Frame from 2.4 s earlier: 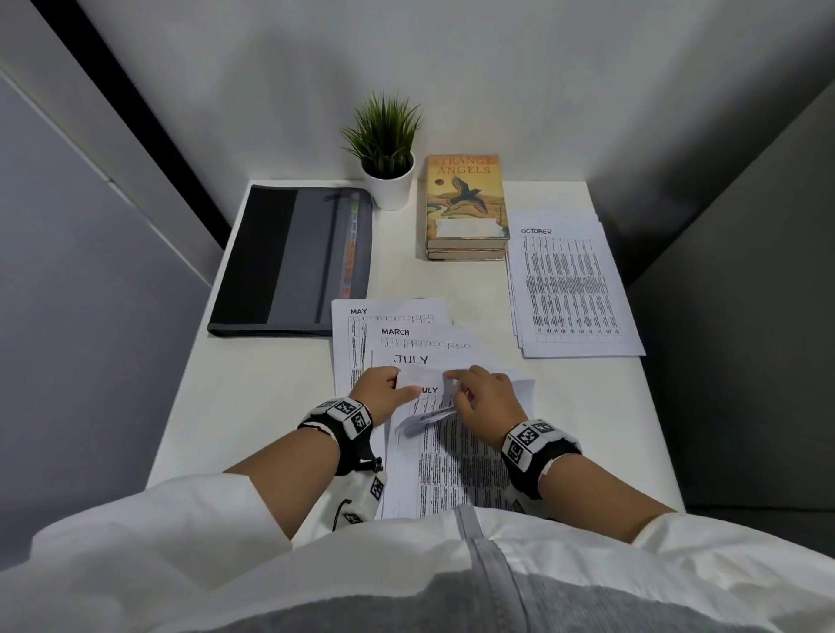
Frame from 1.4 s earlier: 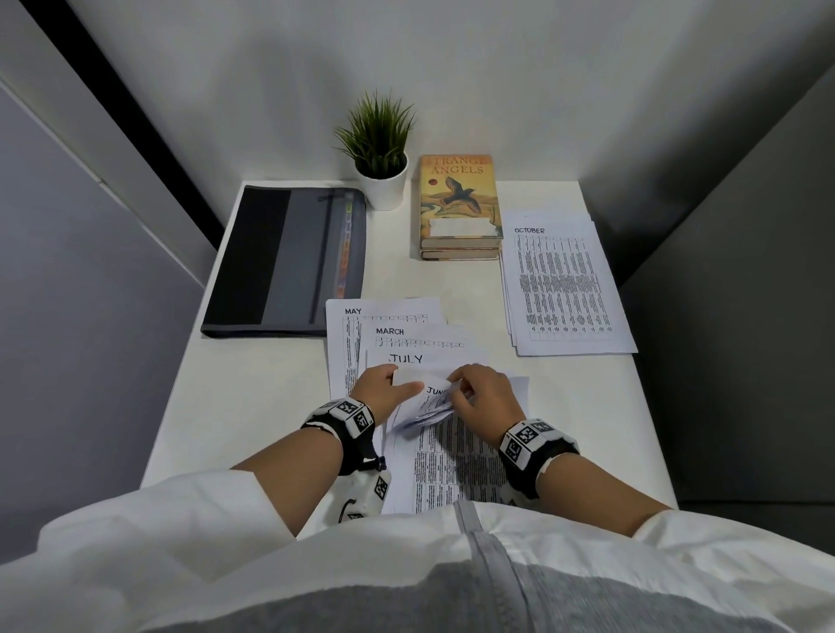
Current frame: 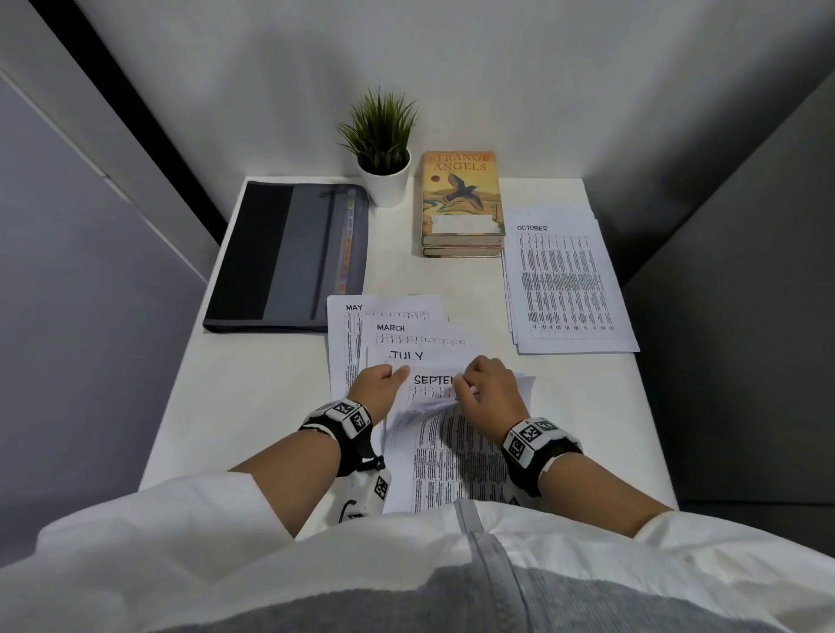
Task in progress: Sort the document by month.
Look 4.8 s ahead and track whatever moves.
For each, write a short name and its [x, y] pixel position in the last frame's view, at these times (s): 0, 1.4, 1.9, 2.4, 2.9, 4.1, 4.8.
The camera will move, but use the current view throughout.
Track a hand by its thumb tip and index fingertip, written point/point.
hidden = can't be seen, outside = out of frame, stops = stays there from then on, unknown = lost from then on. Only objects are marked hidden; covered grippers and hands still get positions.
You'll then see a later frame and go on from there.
left hand: [407, 368]/[385, 385] [410, 373]/[392, 388] [413, 379]/[404, 387] [418, 375]/[421, 395] [412, 380]/[408, 389] stops
right hand: [459, 378]/[463, 399] [454, 400]/[457, 399] [455, 406]/[455, 404] [453, 405]/[453, 403] [454, 408]/[454, 406] [457, 413]/[457, 413] [459, 416]/[460, 417]

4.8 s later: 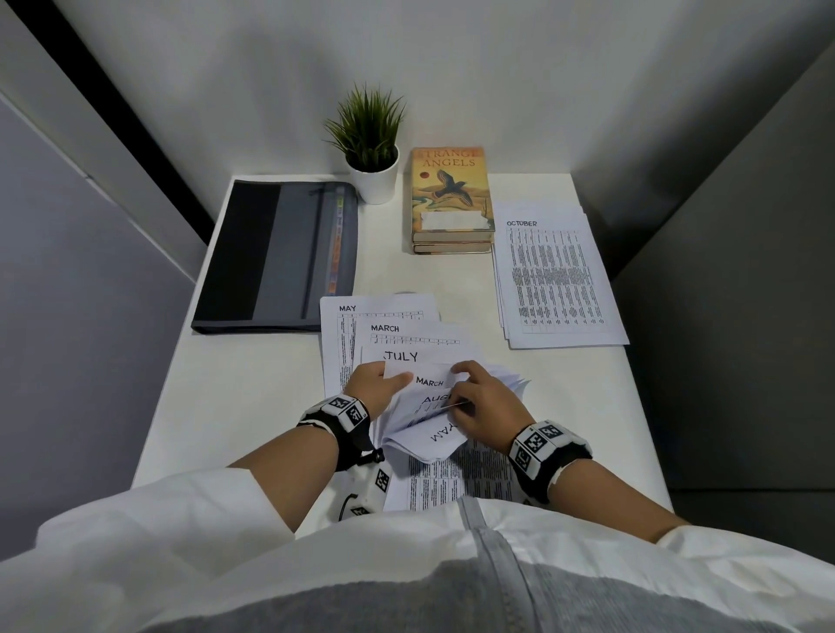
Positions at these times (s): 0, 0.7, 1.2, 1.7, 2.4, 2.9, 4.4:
left hand: [409, 374]/[399, 382] [415, 379]/[405, 382] [409, 372]/[398, 376] [410, 385]/[406, 387] [413, 372]/[399, 388] [408, 383]/[409, 389] [406, 367]/[381, 378]
right hand: [452, 412]/[453, 413] [452, 412]/[450, 410] [453, 416]/[453, 416] [446, 405]/[449, 402] [440, 409]/[436, 405] [453, 379]/[448, 369] [449, 397]/[452, 390]

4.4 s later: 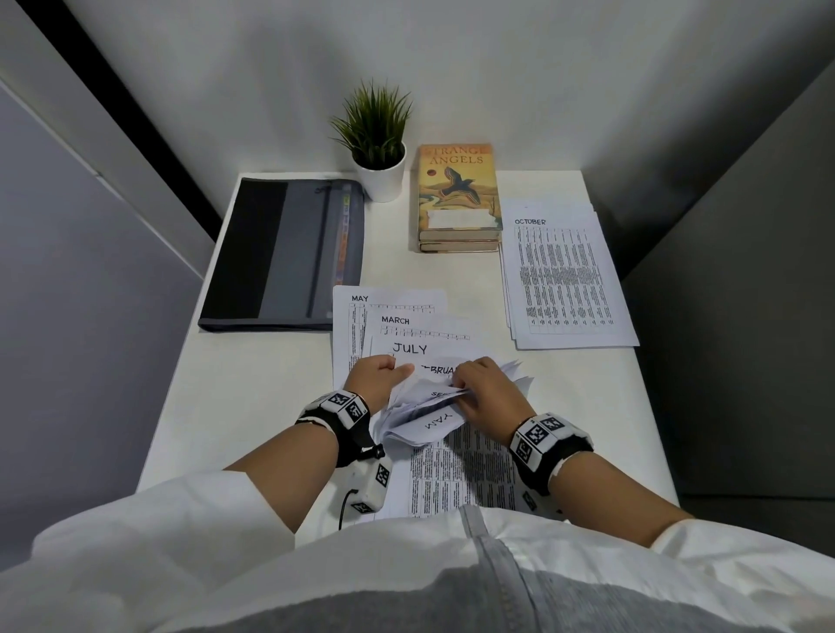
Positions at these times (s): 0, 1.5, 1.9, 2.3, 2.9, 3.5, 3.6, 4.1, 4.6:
printed sheet headed MAY: [376, 329] [376, 329] [376, 329] [376, 329] [376, 329] [394, 351] [396, 350] [418, 353] [392, 358]
left hand: [411, 367]/[386, 378] [402, 365]/[395, 364] [399, 366]/[393, 366] [392, 350]/[386, 363] [393, 363]/[395, 372] [347, 327]/[334, 326] [356, 325]/[358, 329] [405, 366]/[397, 373] [397, 341]/[369, 355]
right hand: [454, 398]/[457, 391] [456, 386]/[447, 377] stops

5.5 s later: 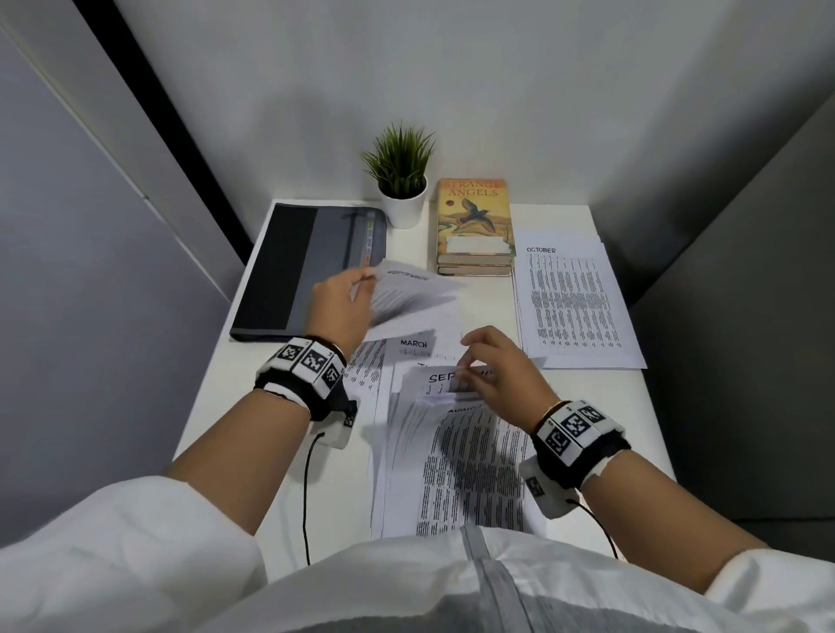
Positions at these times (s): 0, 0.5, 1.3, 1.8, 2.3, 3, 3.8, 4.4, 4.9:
printed sheet headed MAY: [364, 373] [364, 373] [364, 373] [364, 373] [364, 373] [364, 373] [396, 322] [444, 297] [484, 448]
printed sheets headed SEPTEMBER: [408, 303] [429, 272] [470, 264] [476, 289] [466, 291] [523, 283] [586, 313] stops
left hand: [370, 276]/[374, 271] [385, 191]/[394, 198] [402, 226]/[403, 220] [418, 281]/[408, 271] [413, 274]/[405, 262] [403, 302]/[403, 291] [334, 324]/[333, 325] [383, 333]/[379, 323] [429, 407]/[423, 399]
right hand: [462, 371]/[463, 373] [472, 262]/[474, 258] [519, 256]/[533, 246] [509, 298]/[512, 278] [510, 301]/[508, 288] [556, 351]/[565, 357] [592, 376]/[593, 378] [539, 303]/[521, 327] [518, 390]/[523, 384]

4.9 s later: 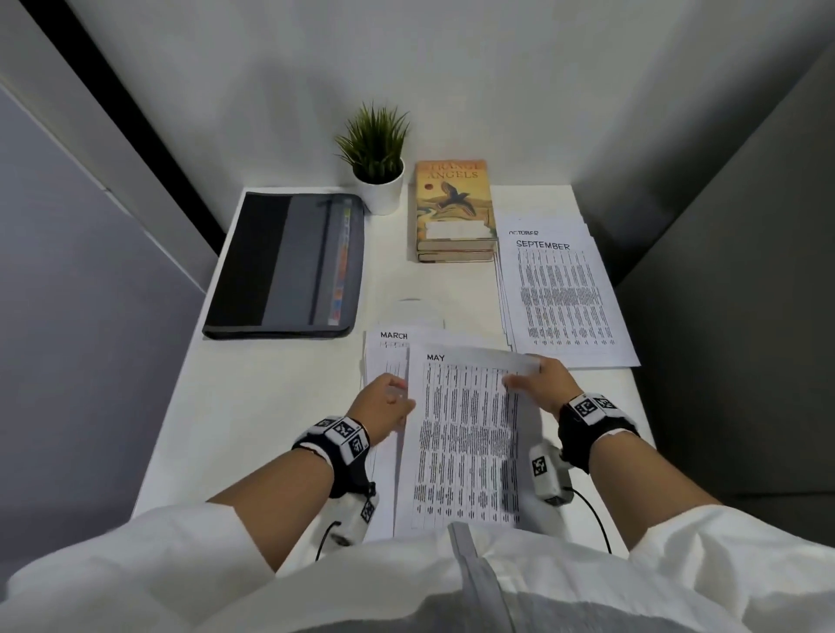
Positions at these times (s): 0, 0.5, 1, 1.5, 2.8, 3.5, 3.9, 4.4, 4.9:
printed sheet headed MAY: [466, 441] [463, 463] [447, 464] [445, 466] [441, 477] stops
left hand: [411, 400]/[405, 391] [399, 422]/[405, 420] [388, 387]/[407, 378] [392, 367]/[410, 370] [402, 369]/[386, 354] [408, 363]/[390, 378] [411, 378]/[404, 376] [415, 374]/[406, 372] [411, 374]/[398, 382]
right hand: [502, 379]/[507, 372] [470, 374]/[466, 386] [459, 391]/[445, 369] [451, 390]/[454, 392] [449, 406]/[449, 405] [450, 409]/[447, 408] [450, 409]/[446, 408] [450, 409]/[447, 407] [446, 402]/[445, 402]

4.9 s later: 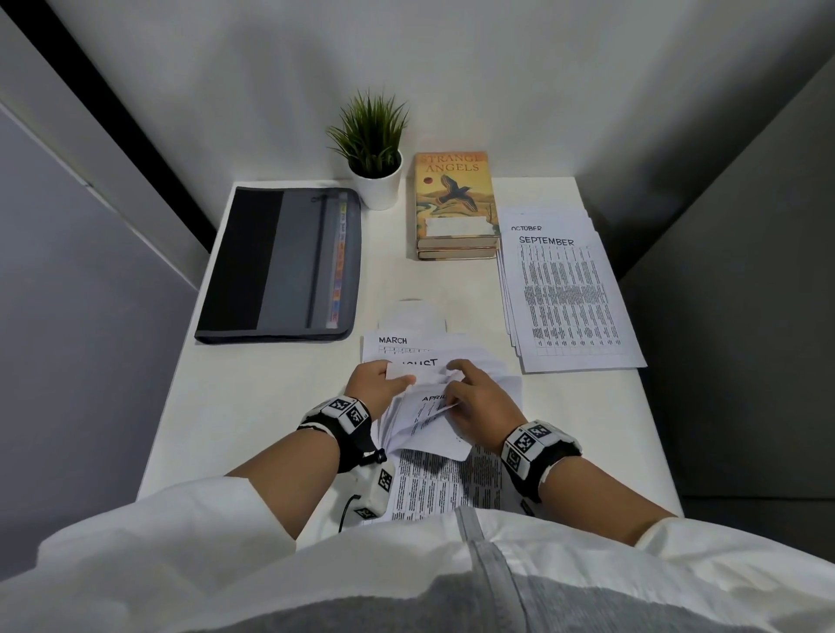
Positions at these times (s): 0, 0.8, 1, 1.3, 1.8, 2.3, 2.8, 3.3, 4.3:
printed sheet headed MAY: [445, 487] [445, 486] [442, 488] [442, 486] [441, 472] [439, 476] [439, 463] [439, 469] [437, 475]
left hand: [413, 379]/[400, 386] [381, 379]/[392, 372] [375, 370]/[364, 353] [381, 361]/[384, 356] [393, 359]/[391, 362] [405, 378]/[405, 368] [392, 376]/[385, 392] [386, 368]/[374, 382] [383, 369]/[361, 378]
right hand: [450, 407]/[449, 408] [444, 416]/[444, 413] [445, 415]/[443, 414] [437, 410]/[434, 406] [437, 395]/[425, 393] [434, 391]/[430, 385] [444, 372]/[439, 365] [445, 396]/[445, 387] [448, 396]/[449, 390]

